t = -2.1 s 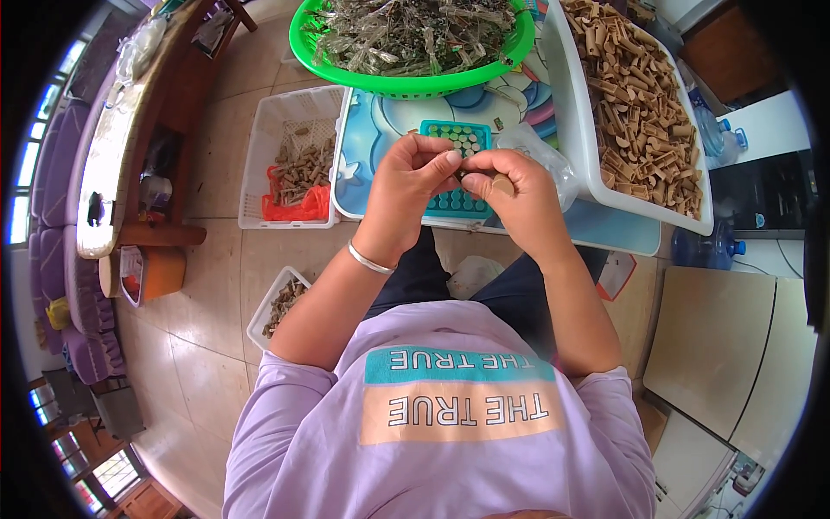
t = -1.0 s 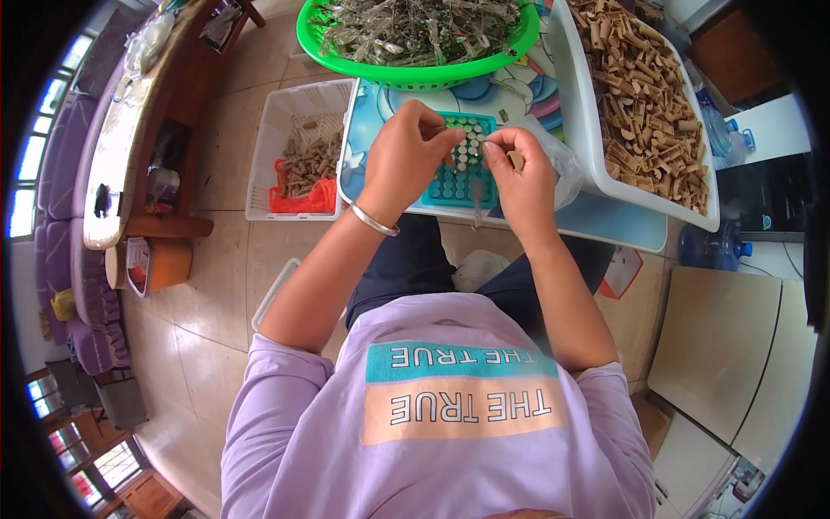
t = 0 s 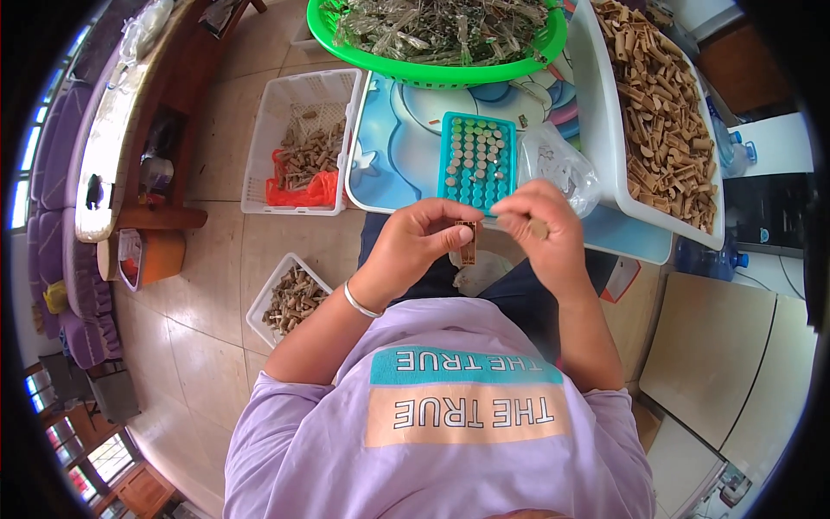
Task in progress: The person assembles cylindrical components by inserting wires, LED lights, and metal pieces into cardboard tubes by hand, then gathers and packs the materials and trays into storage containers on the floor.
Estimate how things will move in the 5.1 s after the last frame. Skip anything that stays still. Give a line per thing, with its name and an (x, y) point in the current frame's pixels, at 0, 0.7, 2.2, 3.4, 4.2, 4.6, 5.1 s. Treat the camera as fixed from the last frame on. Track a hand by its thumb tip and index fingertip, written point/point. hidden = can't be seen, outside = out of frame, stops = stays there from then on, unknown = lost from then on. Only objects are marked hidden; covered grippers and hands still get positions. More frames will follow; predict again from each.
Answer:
brown half-tube shell with LED wire module: (467, 243) (463, 240) (453, 305) (454, 284) (497, 271) (509, 275) (509, 276)
brown half-tube cover: (537, 230) (516, 222) (492, 305) (483, 264) (512, 257) (527, 261) (524, 262)
small silver button battery: (480, 193) (471, 216) hidden hidden hidden hidden hidden
left hand: (469, 231)/(476, 218) (460, 223)/(470, 212) (460, 298)/(467, 285) (451, 274)/(458, 264) (495, 255)/(500, 248) (508, 259)/(512, 251) (508, 263)/(510, 252)
right hand: (501, 216)/(503, 206) (483, 214)/(490, 207) (471, 296)/(472, 288) (484, 272)/(473, 265) (512, 266)/(505, 246) (531, 276)/(530, 259) (524, 279)/(530, 261)

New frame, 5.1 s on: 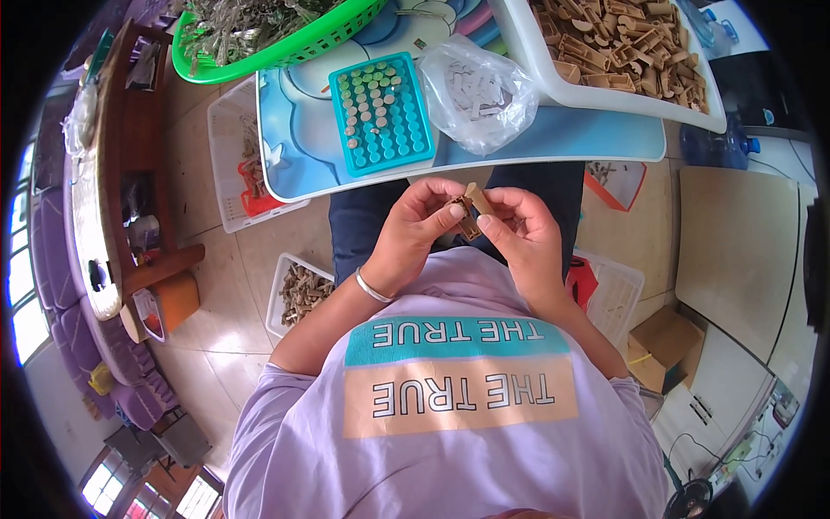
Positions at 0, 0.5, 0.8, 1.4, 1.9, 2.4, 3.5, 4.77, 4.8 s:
brown half-tube shell with LED wire module: (466, 221) (466, 213) (471, 214) (476, 213) (429, 225) (423, 234) (431, 219) (413, 246) (415, 246)
brown half-tube cover: (479, 200) (476, 210) (479, 211) (484, 211) (434, 223) (427, 232) (434, 216) (417, 244) (419, 244)
small thin insert tab: hidden hidden hidden hidden hidden hidden (450, 192) (420, 219) (420, 220)
left hand: (458, 206)/(461, 193) (469, 221)/(465, 187) (477, 227)/(472, 188) (471, 213)/(473, 188) (411, 206)/(428, 192) (413, 217)/(430, 205) (409, 197)/(424, 180) (404, 229)/(413, 213) (405, 231)/(414, 216)
right hand: (483, 219)/(488, 197) (478, 235)/(487, 206) (483, 235)/(491, 204) (476, 237)/(489, 203) (474, 110)/(473, 95) (477, 92)/(481, 82) (463, 200)/(468, 188) (431, 229)/(432, 218) (430, 230)/(431, 220)

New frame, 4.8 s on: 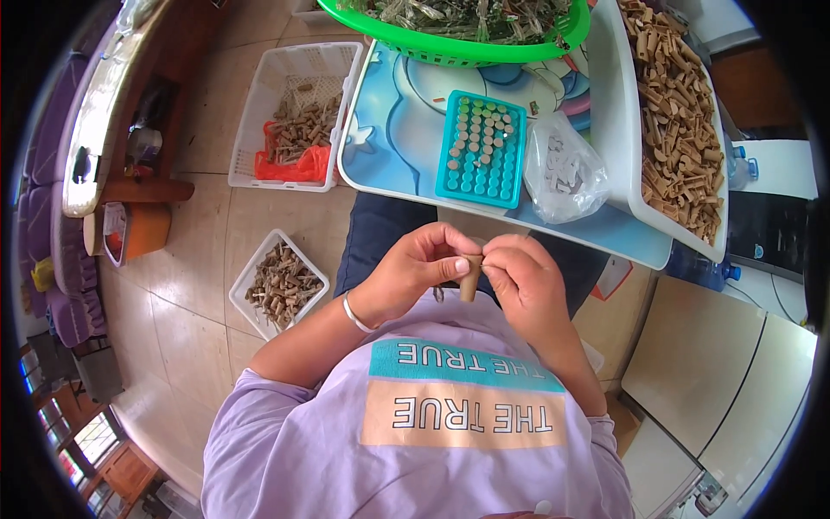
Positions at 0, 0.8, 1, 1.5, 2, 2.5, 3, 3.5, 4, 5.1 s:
brown half-tube shell with LED wire module: (467, 278) (296, 167) hidden hidden hidden hidden hidden hidden hidden hidden
brown half-tube cover: (471, 278) (298, 164) hidden hidden hidden hidden hidden hidden hidden hidden
left hand: (465, 262)/(473, 250) (295, 179)/(293, 171) (363, 271)/(367, 241) (631, 412)/(630, 415) (574, 311)/(584, 306) (543, 296)/(547, 292) (548, 292)/(550, 293) (551, 289)/(552, 287) (544, 290)/(543, 284) (542, 292)/(543, 286)
right hand: (486, 268)/(492, 260) (472, 327)/(466, 288) (548, 334)/(544, 328) (539, 300)/(537, 296) (511, 310)/(510, 309) (535, 286)/(534, 287) (567, 314)/(574, 300) (563, 348)/(567, 346) (568, 366)/(573, 363) (569, 364)/(574, 360)

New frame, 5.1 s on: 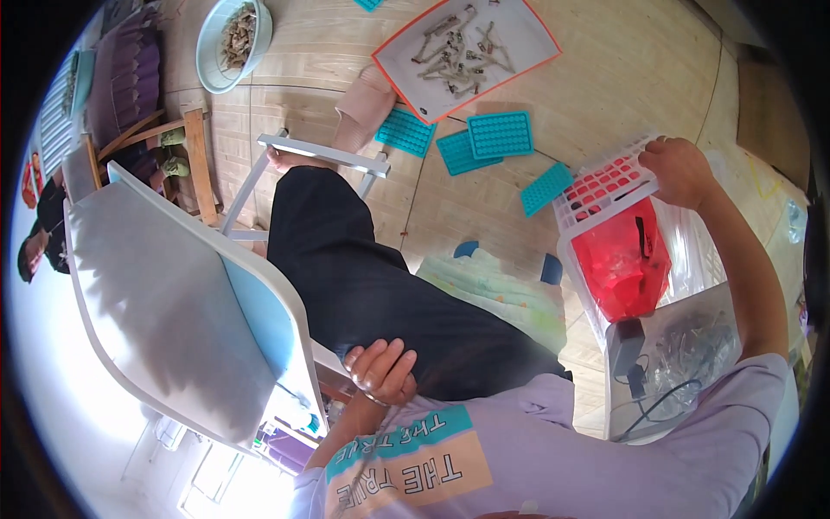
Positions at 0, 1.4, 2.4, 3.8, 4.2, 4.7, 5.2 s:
left hand: (406, 374)/(409, 355) (445, 388)/(447, 388) (361, 418)/(341, 423) (348, 418)/(338, 412) (345, 422)/(338, 413) (346, 424)/(339, 415) unknown
right hand: (654, 185)/(654, 170) (658, 158)/(657, 142) (381, 263)/(368, 253) (428, 252)/(422, 246) (471, 255)/(473, 254) (411, 264)/(414, 256) (403, 198)/(398, 192)

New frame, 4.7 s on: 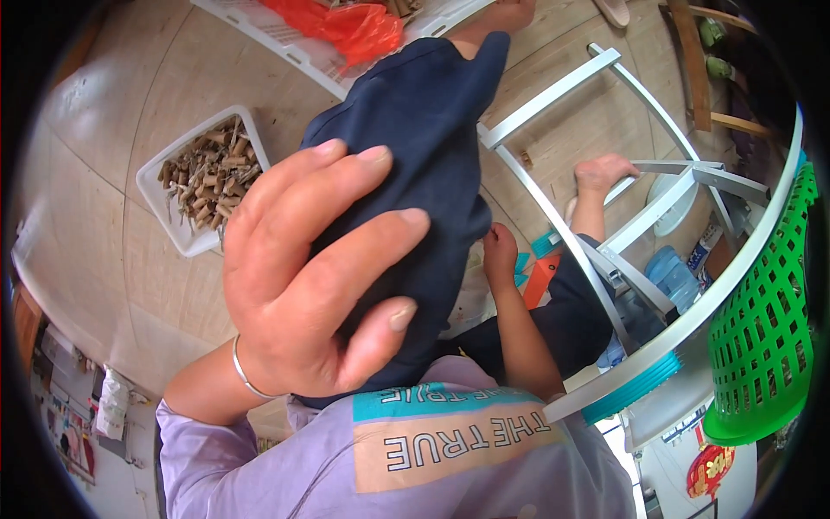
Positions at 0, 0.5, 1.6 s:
right hand: (486, 230)/(488, 228) (509, 192)/(513, 187) (528, 39)/(537, 23)

